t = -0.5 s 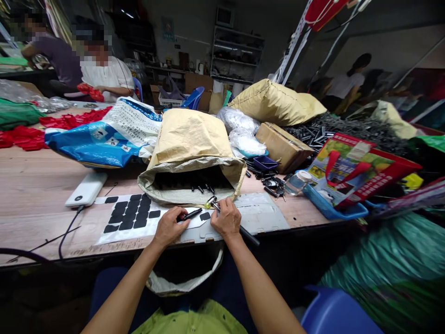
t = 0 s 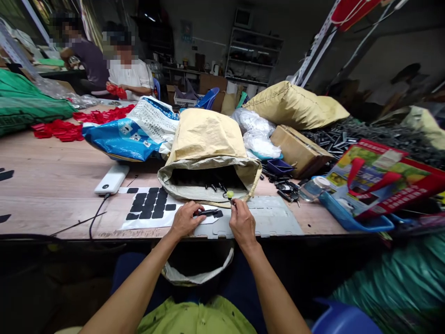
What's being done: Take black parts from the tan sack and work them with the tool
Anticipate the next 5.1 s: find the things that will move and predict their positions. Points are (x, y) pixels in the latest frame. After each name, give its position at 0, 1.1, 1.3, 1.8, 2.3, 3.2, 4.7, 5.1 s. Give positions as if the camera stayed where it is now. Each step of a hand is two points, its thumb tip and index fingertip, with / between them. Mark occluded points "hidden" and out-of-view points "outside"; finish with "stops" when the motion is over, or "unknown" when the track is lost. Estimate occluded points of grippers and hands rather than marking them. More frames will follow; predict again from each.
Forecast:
small hammer with yellow tip and dark handle: (241, 219) (224, 229) (228, 226) (243, 222) stops
left hand: (204, 216)/(203, 211) (203, 215)/(203, 212) (202, 216)/(203, 212) (202, 210)/(203, 212) (200, 205)/(197, 216) (193, 257)/(189, 262) (208, 214)/(210, 209) (205, 214)/(205, 211)
right hand: (233, 207)/(230, 201) (215, 217)/(210, 212) (219, 214)/(214, 208) (230, 208)/(228, 202) stops

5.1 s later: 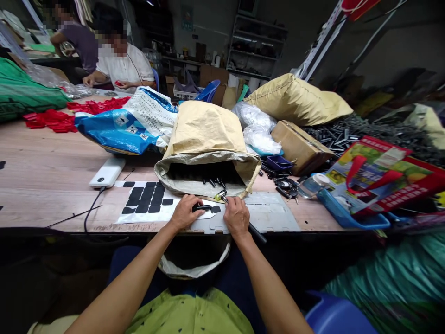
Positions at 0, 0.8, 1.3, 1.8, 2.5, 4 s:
small hammer with yellow tip and dark handle: (242, 217) (221, 224) (240, 218) stops
black plastic stick part: (202, 208) (198, 206) (202, 205) (201, 202) (192, 195) hidden
left hand: (203, 210)/(202, 206) (203, 209)/(203, 206) (201, 202)/(202, 206) (199, 198)/(199, 208) (193, 191)/(196, 198) (198, 182)/(198, 182)
right hand: (228, 204)/(226, 199) (213, 210)/(208, 205) (226, 204)/(223, 199) stops

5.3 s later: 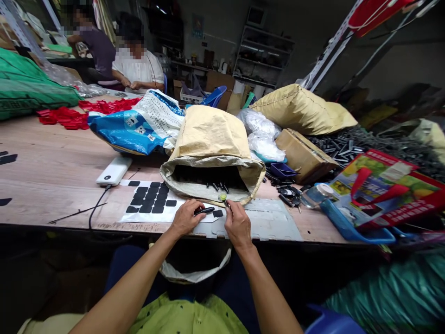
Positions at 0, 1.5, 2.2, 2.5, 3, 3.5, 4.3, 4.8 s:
black plastic stick part: (204, 211) (202, 206) (199, 204) (200, 207) (203, 210) (206, 213) (209, 213) (210, 241)
left hand: (205, 213)/(205, 209) (198, 202)/(200, 213) (195, 201)/(197, 211) (196, 201)/(197, 214) (199, 205)/(200, 216) (204, 215)/(208, 211) (205, 216)/(208, 212) (206, 244)/(212, 239)
right hand: (229, 208)/(226, 200) (227, 209)/(225, 202) (226, 210)/(225, 202) (218, 212)/(220, 201) (205, 212)/(206, 208) (209, 216)/(210, 215) (215, 217)/(218, 208) (221, 214)/(220, 207)

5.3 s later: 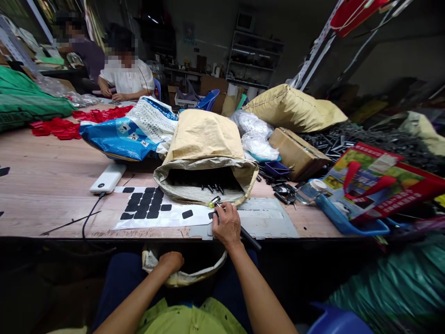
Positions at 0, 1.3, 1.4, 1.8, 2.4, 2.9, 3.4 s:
small hammer with yellow tip and dark handle: (236, 224) (236, 224) (236, 224) (230, 223) (217, 228) (235, 226) (235, 225)
black plastic stick part: hidden (196, 204) (197, 213) (198, 213) (196, 211) (198, 212) (200, 213)
left hand: (185, 260)/(182, 263) (196, 205)/(196, 202) (198, 213)/(198, 209) (199, 216)/(199, 211) (199, 216)/(199, 211) (198, 211)/(199, 210) (198, 211)/(199, 212)
right hand: (216, 215)/(216, 211) (219, 214)/(220, 206) (221, 212)/(221, 206) (221, 210)/(217, 202) (209, 215)/(203, 208) (220, 212)/(216, 205) (199, 215)/(203, 213)

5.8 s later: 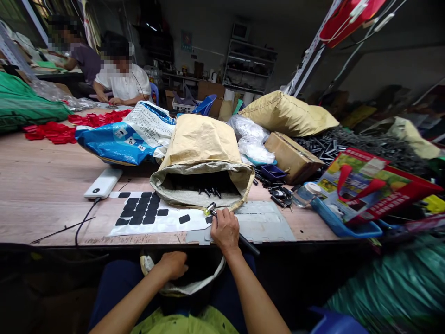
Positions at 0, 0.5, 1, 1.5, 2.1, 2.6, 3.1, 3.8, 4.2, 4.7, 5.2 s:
small hammer with yellow tip and dark handle: (233, 229) (232, 230) (233, 230) (231, 232) (223, 233) (234, 232) stops
black plastic stick part: hidden hidden (184, 192) (195, 219) (196, 219) (196, 218) (197, 215) (193, 219) (194, 219) (194, 219) (194, 223)
left hand: (189, 270)/(188, 268) (180, 183)/(174, 185) (185, 197)/(183, 195) (195, 221)/(196, 216) (195, 222)/(195, 216) (195, 220)/(195, 216) (194, 214)/(195, 218) (194, 220)/(194, 219) (195, 222)/(193, 218) (194, 221)/(193, 216) (197, 225)/(195, 223)
right hand: (215, 218)/(216, 214) (215, 218)/(216, 215) (216, 217)/(216, 214) (219, 216)/(216, 208) (210, 221)/(207, 211) (219, 214)/(215, 208) (201, 223)/(200, 208) (199, 221)/(198, 219) (198, 222)/(197, 217) (195, 224)/(197, 220) (198, 224)/(200, 228)

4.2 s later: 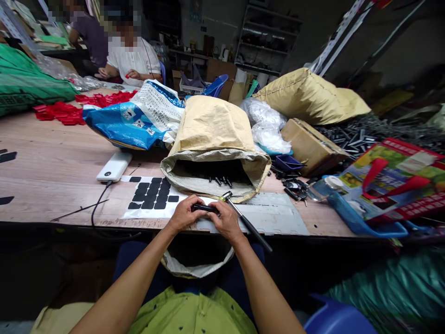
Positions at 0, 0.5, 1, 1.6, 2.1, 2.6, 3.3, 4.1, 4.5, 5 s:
small hammer with yellow tip and dark handle: (248, 223) (248, 223) (248, 223) (248, 223) (248, 224) (248, 223) (247, 223) (246, 221) (241, 224) (232, 226)
left hand: (206, 211)/(205, 206) (206, 210)/(205, 205) (208, 214)/(207, 212) (208, 218)/(207, 217) (201, 251)/(201, 251) (198, 251)/(196, 251) (206, 172)/(210, 170) (210, 207)/(210, 202) stops
right hand: (210, 211)/(208, 206) (207, 213)/(209, 209) (210, 213)/(212, 217) (218, 212)/(218, 212) (232, 205)/(234, 203) (231, 205)/(232, 205) (230, 205)/(232, 204) (235, 203)/(233, 197) (230, 205)/(227, 196) (219, 207)/(216, 198)

